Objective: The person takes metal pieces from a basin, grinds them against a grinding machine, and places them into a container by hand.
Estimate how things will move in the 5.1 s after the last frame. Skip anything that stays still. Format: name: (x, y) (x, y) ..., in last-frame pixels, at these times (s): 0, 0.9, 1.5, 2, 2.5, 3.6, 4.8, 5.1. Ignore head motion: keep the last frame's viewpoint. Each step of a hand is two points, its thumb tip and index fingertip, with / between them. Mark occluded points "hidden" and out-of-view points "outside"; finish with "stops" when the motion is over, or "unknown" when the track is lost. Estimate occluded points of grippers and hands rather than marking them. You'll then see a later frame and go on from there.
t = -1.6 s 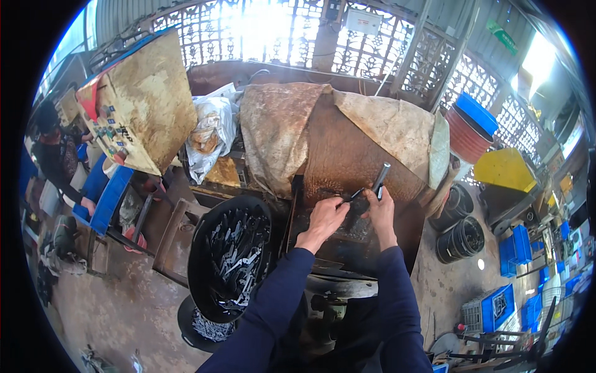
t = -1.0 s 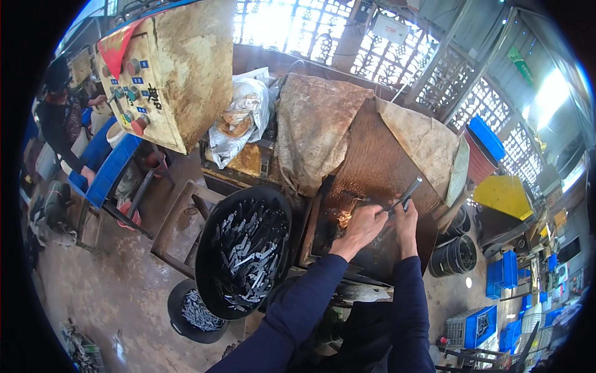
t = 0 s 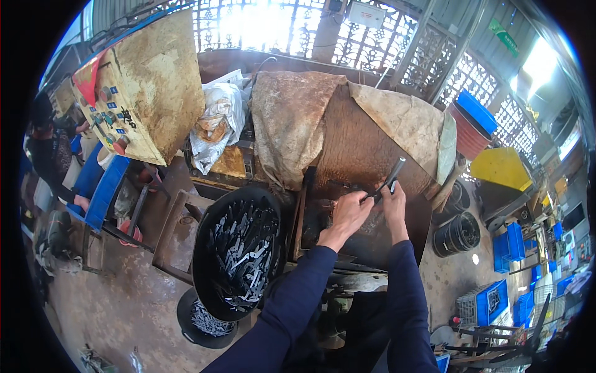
hinged clamp fixture with steel lever handle: (391, 178) (387, 177) (391, 235) (365, 282) (364, 280) (364, 280) (363, 281) (374, 273)
bunch of dark flat metal pieces: (372, 195) (368, 193) (361, 196) (358, 207) (351, 220) (352, 221) (343, 222) (345, 212)
bunch of shiny ground metal pieces: (392, 186) (388, 183) (377, 231) (363, 275) (389, 225) (410, 231) hidden hidden
left hand: (371, 198)/(366, 201) (369, 197)/(364, 194) (358, 202)/(350, 204) (352, 211)/(342, 209) (343, 224)/(339, 223) (339, 223)/(341, 221) (338, 212)/(330, 212) (342, 205)/(336, 204)
right hand: (382, 184)/(384, 179) (378, 182)/(378, 179) (375, 235)/(375, 228) (370, 279)/(359, 270) (380, 231)/(376, 228) (404, 223)/(396, 221) (369, 290)/(360, 277) (369, 275)/(367, 263)

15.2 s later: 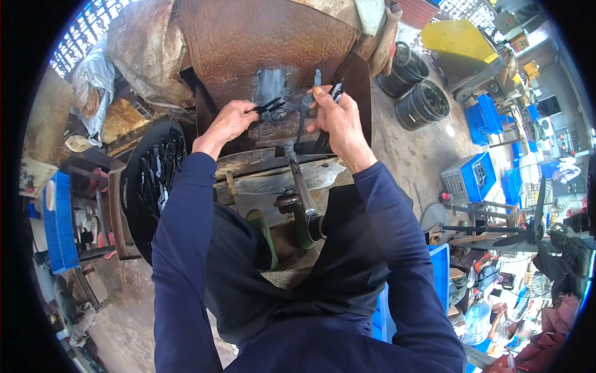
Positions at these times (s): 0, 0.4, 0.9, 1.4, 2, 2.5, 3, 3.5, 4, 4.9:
hinged clamp fixture with steel lever handle: (297, 175) (297, 175) (297, 175) (299, 175) (295, 48) (296, 35) (285, 37) stops
bunch of dark flat metal pieces: (267, 106) (269, 108) (256, 94) (236, 88) (240, 64) hidden hidden hidden hidden (244, 52)
bunch of shiny ground metal pieces: (333, 98) (339, 110) (327, 111) (317, 83) (305, 54) (297, 50) (289, 47) (295, 45) stops
left hand: (255, 116)/(254, 118) (257, 113)/(259, 110) (246, 104)/(246, 104) (230, 99)/(230, 104) (232, 75)/(232, 86) (231, 77)/(234, 81) (152, 186)/(149, 190) (174, 214)/(167, 210) (154, 204)/(156, 209) (246, 60)/(251, 65)
right hand: (317, 88)/(310, 95) (336, 82)/(324, 88) (307, 117)/(310, 123) (311, 184)/(292, 172) (282, 58)/(287, 56) (279, 47)/(285, 46) (275, 48)/(288, 42) (276, 45)/(286, 45) stops

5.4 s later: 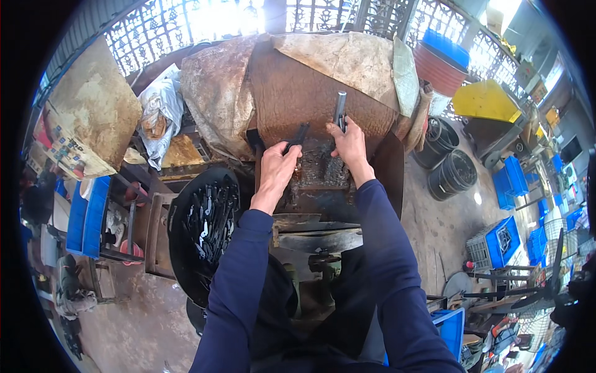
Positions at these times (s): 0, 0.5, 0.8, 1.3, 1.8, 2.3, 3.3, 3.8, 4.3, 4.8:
hinged clamp fixture with steel lever handle: (338, 116) (339, 115) (342, 116) (339, 116) (340, 117) (340, 117) (340, 117) (341, 116) (348, 155) (337, 233)
bunch of dark flat metal pieces: (297, 139) (296, 136) (301, 133) (301, 133) (300, 132) (301, 132) (303, 131) (300, 131) (293, 133) (306, 173)
bunch of shiny ground metal pieces: (342, 124) (343, 124) (345, 124) (345, 123) (345, 124) (345, 124) (345, 124) (346, 124) (356, 156) (358, 158)
left hand: (296, 149)/(297, 157) (295, 147)/(298, 152) (297, 143)/(300, 152) (294, 138)/(300, 153) (294, 138)/(299, 152) (295, 138)/(299, 152) (296, 138)/(300, 152) (302, 137)/(300, 147) (294, 144)/(293, 150) (304, 176)/(299, 175)
right hand: (328, 125)/(335, 126) (329, 124)/(336, 125) (330, 123)/(337, 123) (330, 124)/(335, 124) (330, 122)/(336, 124) (330, 122)/(335, 123) (330, 123)/(336, 124) (331, 122)/(339, 121) (335, 159)/(338, 154) (343, 243)/(332, 232)

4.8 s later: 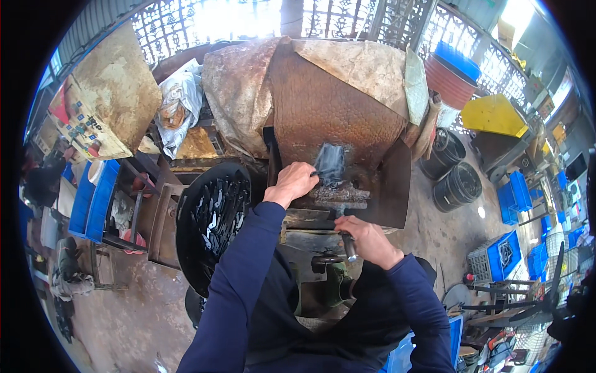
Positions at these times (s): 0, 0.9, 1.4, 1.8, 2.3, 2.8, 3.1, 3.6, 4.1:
hinged clamp fixture with steel lever handle: (345, 231) (344, 236) (344, 236) (344, 236) (344, 236) (344, 236) (344, 238) (353, 223) (356, 132)
bunch of dark flat metal pieces: (319, 173) (339, 153) (320, 170) (327, 180) (330, 179) (332, 181) (319, 169) (317, 156) (320, 140)
bunch of shiny ground metal pieces: (370, 160) (374, 165) (377, 170) (383, 197) (380, 211) (373, 204) (352, 240) (361, 187) (367, 138)
left hand: (316, 175)/(311, 174) (342, 165)/(345, 172) (313, 175)/(315, 178) (319, 184)/(325, 178) (316, 182)/(321, 176) (320, 182)/(322, 179) (312, 174)/(312, 172) (310, 158)/(309, 156) (314, 149)/(313, 147)
right hand: (350, 242)/(340, 230) (362, 155)/(358, 153) (360, 164)/(359, 168) (382, 173)/(375, 176) (386, 183)/(378, 187) (360, 203)/(360, 204) (348, 243)/(343, 230) (344, 228)/(345, 214) (349, 134)/(354, 136)

